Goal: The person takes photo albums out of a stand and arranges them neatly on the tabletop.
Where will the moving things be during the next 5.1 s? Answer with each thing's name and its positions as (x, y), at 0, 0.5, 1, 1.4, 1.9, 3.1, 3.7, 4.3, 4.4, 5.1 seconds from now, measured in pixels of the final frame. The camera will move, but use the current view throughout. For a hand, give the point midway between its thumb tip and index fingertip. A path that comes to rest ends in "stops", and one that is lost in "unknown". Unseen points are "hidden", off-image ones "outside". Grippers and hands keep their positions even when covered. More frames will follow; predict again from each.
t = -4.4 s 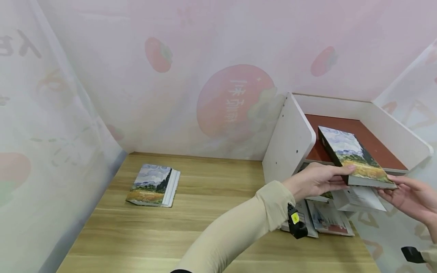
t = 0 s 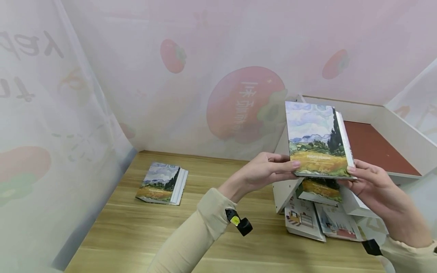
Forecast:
photo album with wheat field painting cover: (318, 140) (304, 144) (289, 148) (277, 151) (265, 157) (249, 177) (244, 182) (235, 187) (234, 188) (227, 191)
left hand: (288, 162) (274, 167) (260, 171) (251, 174) (240, 176) (226, 191) (222, 196) (214, 200) (213, 200) (205, 203)
right hand: (336, 164) (321, 168) (305, 172) (294, 173) (281, 180) (261, 197) (255, 203) (247, 208) (245, 209) (237, 210)

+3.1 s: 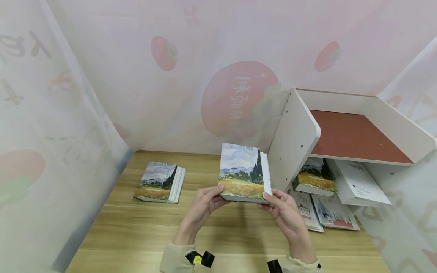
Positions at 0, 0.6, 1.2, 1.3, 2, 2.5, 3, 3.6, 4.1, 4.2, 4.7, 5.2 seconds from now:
photo album with wheat field painting cover: (244, 172) (239, 177) (231, 183) (230, 184) (223, 188) (217, 193) (215, 195) (213, 197) (210, 196) (209, 195) (205, 192) (202, 186)
left hand: (221, 187) (218, 192) (211, 196) (209, 197) (202, 200) (197, 203) (196, 204) (194, 206) (192, 205) (191, 203) (186, 199) (184, 193)
right hand: (256, 192) (250, 198) (243, 203) (241, 204) (234, 206) (228, 209) (225, 210) (222, 211) (219, 208) (218, 207) (214, 204) (211, 200)

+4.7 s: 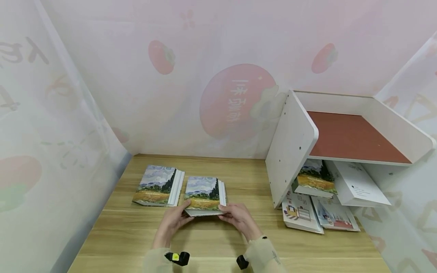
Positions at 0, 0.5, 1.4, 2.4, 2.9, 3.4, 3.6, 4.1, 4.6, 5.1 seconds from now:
photo album with wheat field painting cover: (204, 195) (201, 189) (197, 185) stops
left hand: (185, 202) (183, 197) (178, 195) (173, 193) (172, 193) (172, 193) (173, 193) (172, 192) (172, 187) (178, 183)
right hand: (213, 207) (210, 203) (206, 201) (207, 200) (206, 200) (206, 200) (206, 201) (206, 200) (211, 195) (214, 190)

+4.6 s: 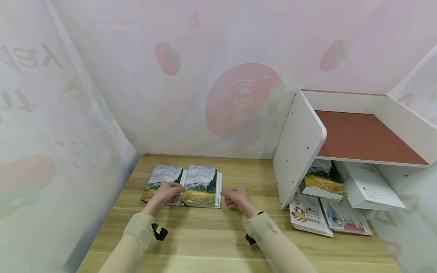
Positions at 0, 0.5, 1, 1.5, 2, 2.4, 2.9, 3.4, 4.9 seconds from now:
left hand: (179, 187) (185, 182) (194, 185) (205, 190) (220, 198) (237, 202) (256, 201) (275, 198) (297, 187)
right hand: (217, 195) (221, 190) (227, 194) (236, 204) (251, 210) (267, 211) (284, 210) (304, 205) (319, 192)

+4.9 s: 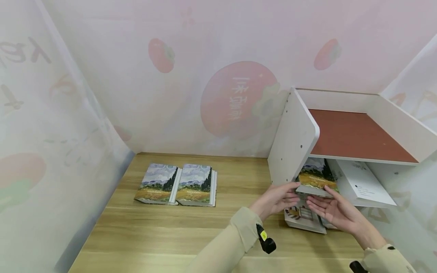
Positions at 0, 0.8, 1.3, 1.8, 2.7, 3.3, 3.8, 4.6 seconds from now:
photo album with wheat field painting cover: (317, 176) (316, 176) (316, 179) (318, 184) (319, 186) (318, 187) (319, 188) (321, 191)
left hand: (291, 185) (295, 188) (298, 195) (301, 202) (297, 196) (297, 197) (297, 200) (299, 205)
right hand: (312, 190) (317, 191) (320, 195) (326, 201) (327, 203) (327, 203) (327, 203) (329, 207)

